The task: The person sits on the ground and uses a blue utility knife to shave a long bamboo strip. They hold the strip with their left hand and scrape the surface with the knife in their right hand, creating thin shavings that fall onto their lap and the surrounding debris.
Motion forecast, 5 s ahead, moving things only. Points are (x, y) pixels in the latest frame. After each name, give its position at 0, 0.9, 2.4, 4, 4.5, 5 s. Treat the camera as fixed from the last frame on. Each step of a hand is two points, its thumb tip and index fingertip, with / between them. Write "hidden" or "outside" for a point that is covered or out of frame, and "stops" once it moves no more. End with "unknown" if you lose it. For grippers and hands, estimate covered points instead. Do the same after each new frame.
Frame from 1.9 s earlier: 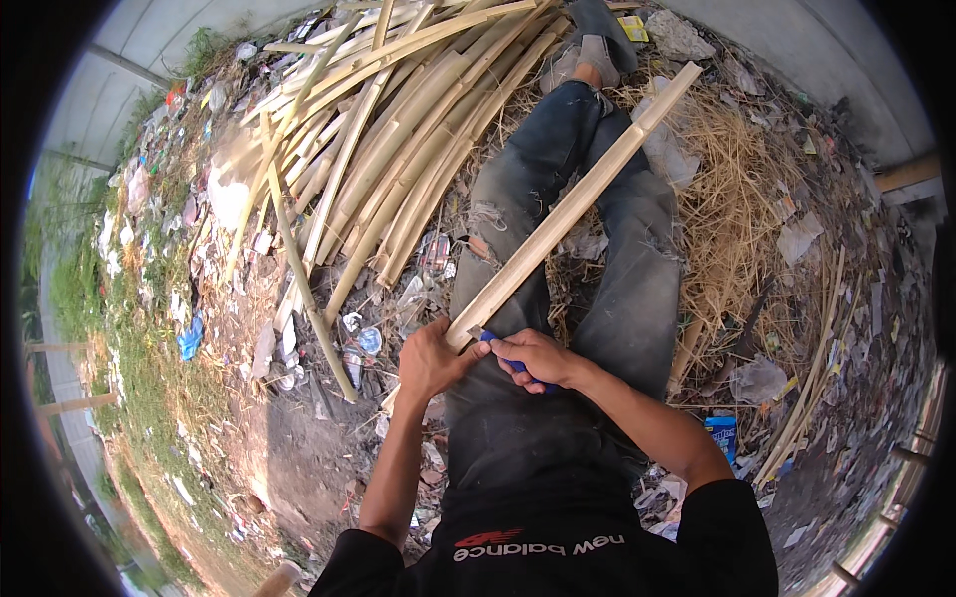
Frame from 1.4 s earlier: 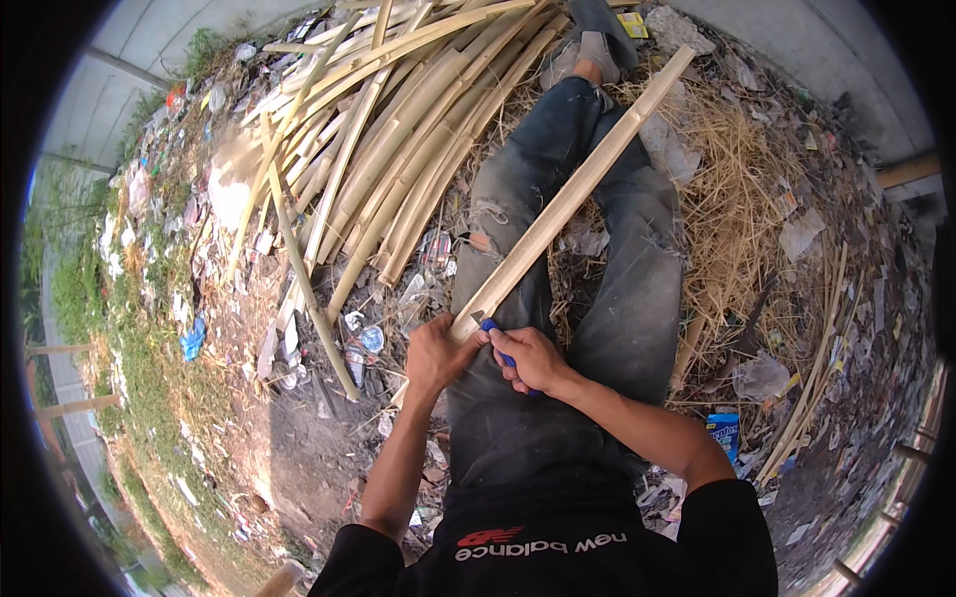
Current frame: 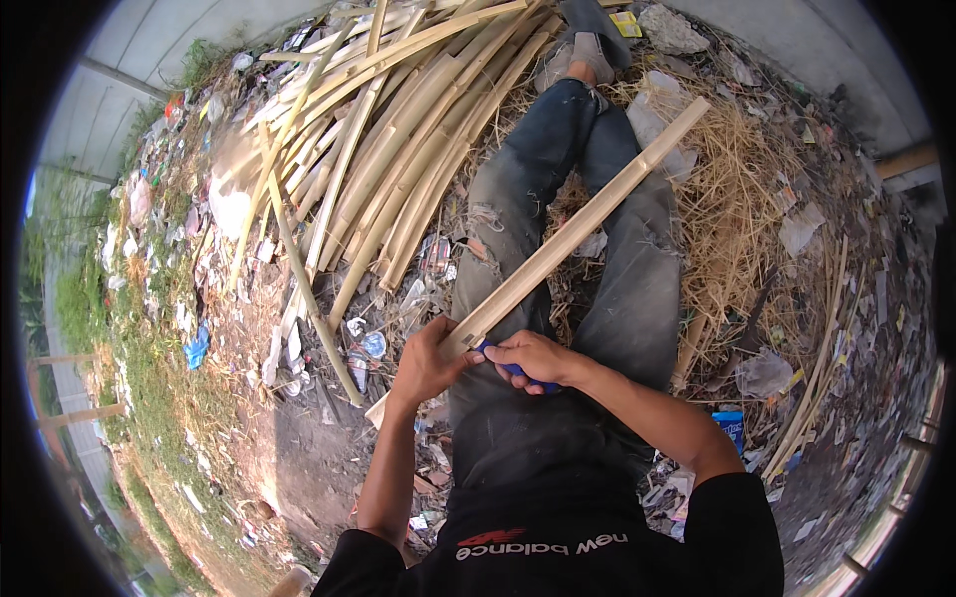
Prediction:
long bamboo strip: (538, 267) (540, 245) (534, 215) (532, 240) (535, 239) (539, 267)
blue utility knife: (508, 361) (508, 368) (503, 339) (512, 348) (502, 342) (570, 253)
left hand: (484, 358)/(455, 336) (494, 344)/(456, 345) (494, 333)/(455, 342) (500, 348)/(449, 345) (495, 336)/(446, 343) (489, 357)/(457, 352)
right hand: (486, 349)/(504, 376) (490, 350)/(509, 376) (495, 328)/(495, 357) (495, 336)/(510, 359) (495, 328)/(494, 357) (552, 264)/(575, 287)

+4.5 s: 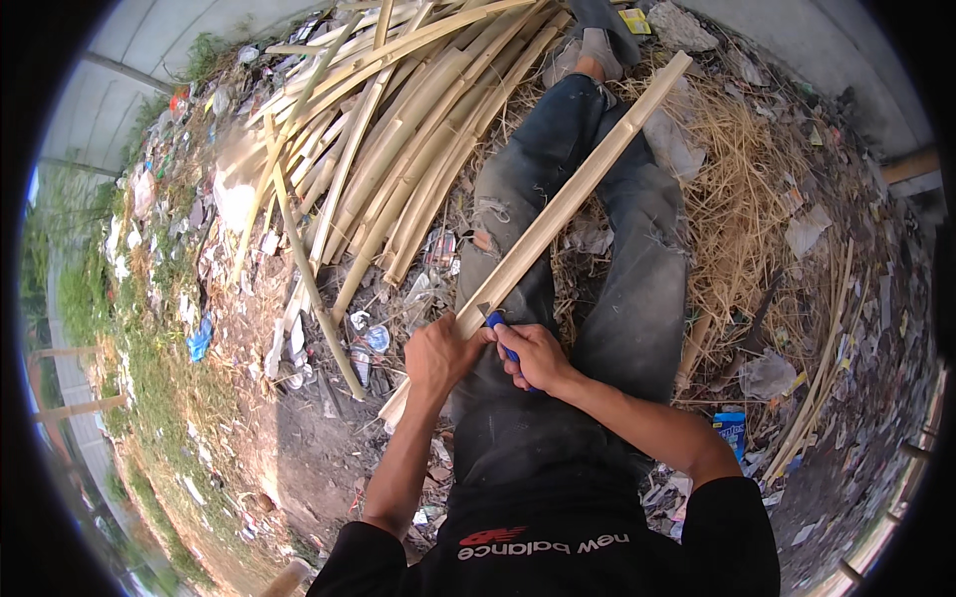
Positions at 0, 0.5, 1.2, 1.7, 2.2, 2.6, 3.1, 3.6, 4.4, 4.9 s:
long bamboo strip: (539, 236) (543, 264) (528, 230) (518, 200) (531, 196) (520, 176) (533, 163) (566, 173) (566, 191) (548, 234)
blue utility knife: (505, 339) (575, 250) (524, 296) (504, 293) (603, 178) (507, 293) (532, 238) (601, 171) (561, 216) (514, 309)
left hand: (498, 333)/(448, 339) (492, 354)/(460, 349) (489, 323)/(467, 304) (477, 309)/(456, 288) (465, 332)/(441, 310) (482, 305)/(475, 283) (477, 329)/(474, 306) (476, 347)/(486, 333) (465, 353)/(459, 336) (449, 351)/(437, 352)
right hand: (498, 325)/(497, 354) (556, 261)/(580, 285) (513, 305)/(545, 313) (499, 289)/(532, 296) (593, 174)/(611, 205) (500, 297)/(538, 297) (520, 248)/(558, 253) (572, 172)/(584, 195) (522, 231)/(546, 218) (505, 313)/(531, 322)

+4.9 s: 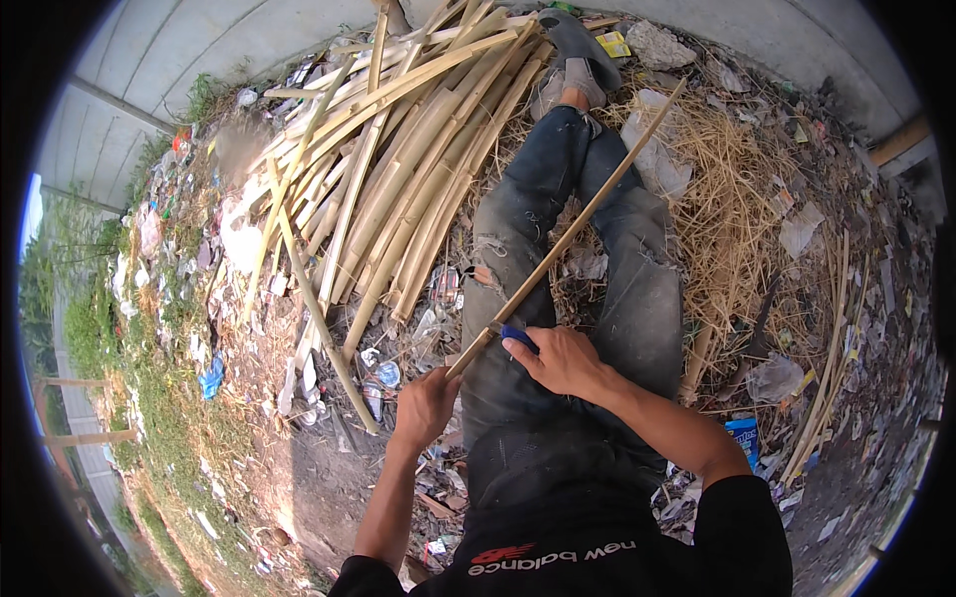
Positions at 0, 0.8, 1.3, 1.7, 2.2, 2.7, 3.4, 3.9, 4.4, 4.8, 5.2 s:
long bamboo strip: (545, 264) (543, 261) (530, 270) (528, 275) (526, 270) (526, 275) (532, 279) (531, 278) (528, 266) stops
blue utility knife: (517, 337) (498, 345) (529, 291) (517, 313) (522, 305) (672, 143) (610, 203) (594, 226) (572, 244) (548, 251) (530, 287)
left hand: (458, 381)/(446, 382) (444, 387)/(433, 394) (417, 408)/(410, 406) (398, 421)/(392, 419) (397, 421)/(390, 414) (392, 437)/(388, 428) (396, 434)/(392, 428) (399, 434)/(393, 429) (403, 432)/(394, 424) (405, 432)/(396, 425) (415, 427)/(404, 424)
right hand: (508, 342)/(535, 349) (489, 351)/(522, 358) (523, 291)/(551, 306) (512, 319)/(544, 324) (515, 314)/(552, 318) (660, 140)/(678, 174) (596, 209)/(611, 233) (584, 219)/(600, 246) (561, 239)/(583, 260) (538, 251)/(555, 270) (522, 282)/(544, 299)

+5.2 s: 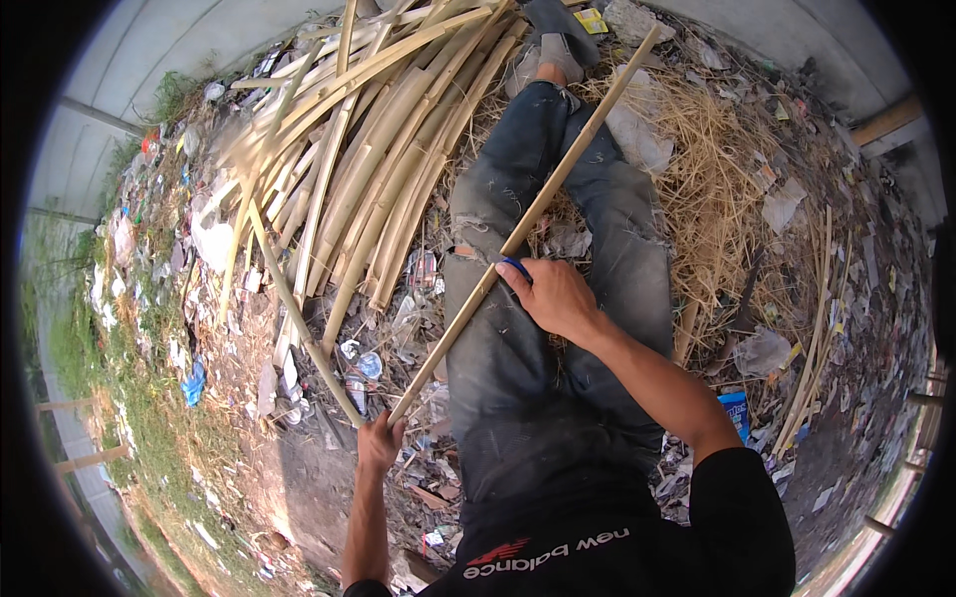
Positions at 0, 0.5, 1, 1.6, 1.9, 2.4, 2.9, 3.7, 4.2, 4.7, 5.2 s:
long bamboo strip: (511, 246) (517, 227) (524, 212) (521, 217) (522, 221) (524, 226) (519, 214) (298, 264) (446, 344) (435, 348) (435, 354)
blue utility knife: (514, 267) (542, 211) (542, 205) (516, 262) (502, 298) (480, 286) (518, 266) (550, 294) (587, 255) (532, 279) (507, 291)
left hand: (401, 418)/(391, 414) (420, 405)/(409, 406) (443, 373)/(428, 380) (464, 344)/(446, 355) (464, 344)/(445, 355) (466, 344)/(447, 355) (476, 340)/(461, 353) (460, 334)/(424, 305) (455, 346)/(440, 355) (443, 346)/(436, 365) (438, 356)/(428, 360)
right hand: (506, 261)/(528, 279) (521, 219)/(541, 246) (521, 213)/(540, 240) (496, 273)/(521, 294) (490, 299)/(525, 324) (465, 304)/(492, 304) (489, 281)/(510, 258) (551, 312)/(509, 267) (561, 258)/(563, 217) (524, 284)/(544, 282) (496, 295)/(528, 301)

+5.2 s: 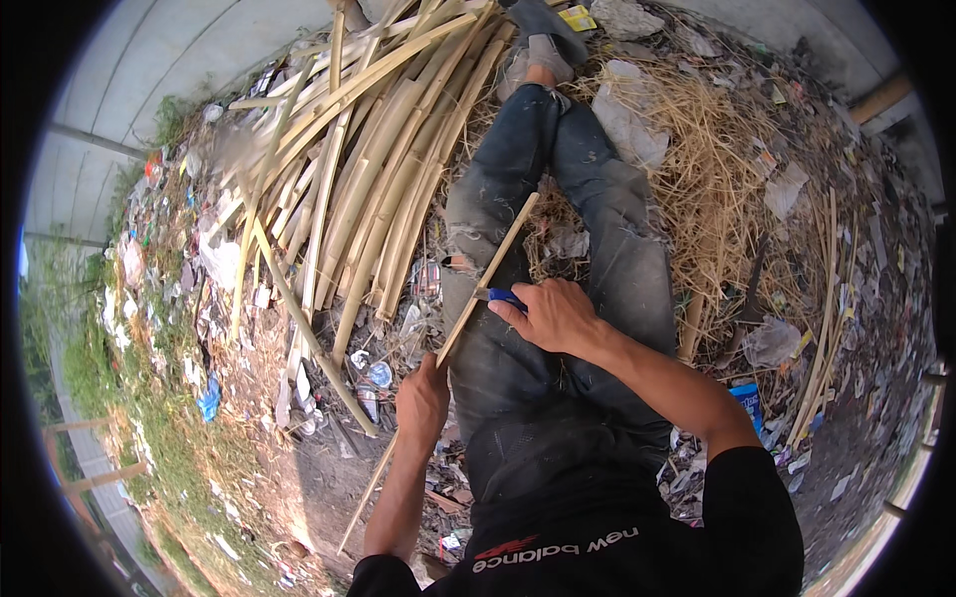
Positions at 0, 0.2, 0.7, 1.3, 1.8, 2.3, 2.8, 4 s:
blue utility knife: (505, 297) (569, 198) (532, 241) (526, 246) (496, 304) (493, 307) (492, 315) (492, 300)
right hand: (494, 302)/(527, 306) (545, 206)/(571, 227) (512, 255)/(542, 270) (503, 261)/(535, 275) (481, 314)/(516, 315) (483, 324)/(520, 321) (488, 301)/(524, 299) (483, 302)/(515, 295)

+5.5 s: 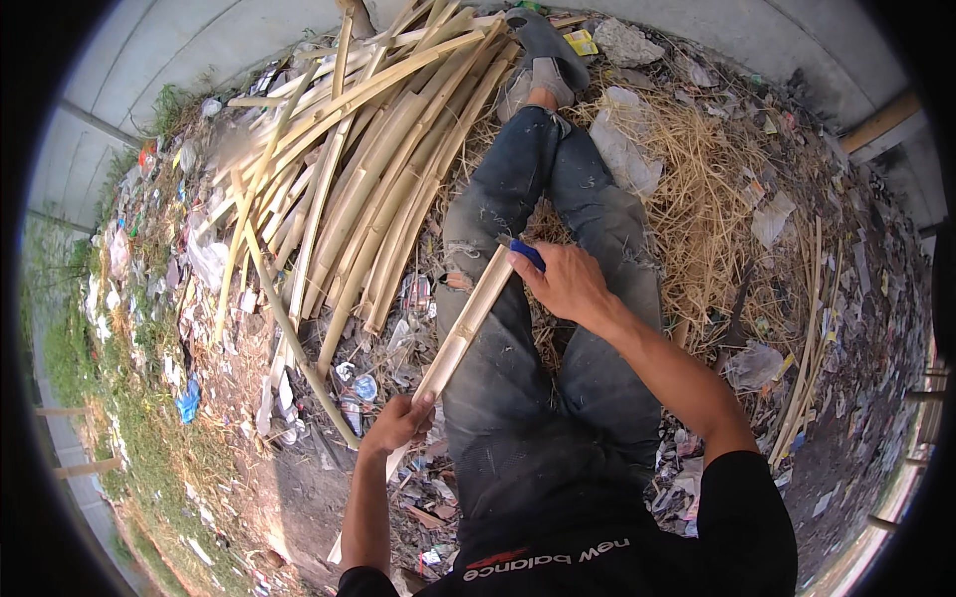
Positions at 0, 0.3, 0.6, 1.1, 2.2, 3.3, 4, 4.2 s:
long bamboo strip: (418, 404) (424, 396) (423, 395) (428, 386) (428, 380) (421, 389) (430, 377) (431, 377)
blue utility knife: (526, 252) (494, 307) (506, 287) (503, 282) (525, 257) (546, 246) (505, 299) (535, 256)
left hand: (431, 393)/(422, 425) (435, 387)/(420, 422) (434, 382)/(425, 418) (438, 375)/(428, 411) (425, 384)/(421, 379) (419, 393)/(414, 388) (425, 381)/(422, 378) (428, 379)/(424, 374)
right hand: (516, 252)/(544, 267) (490, 308)/(518, 310) (498, 288)/(523, 290) (500, 281)/(526, 286) (504, 270)/(534, 283) (537, 245)/(553, 261) (495, 296)/(516, 304) (511, 262)/(527, 280)

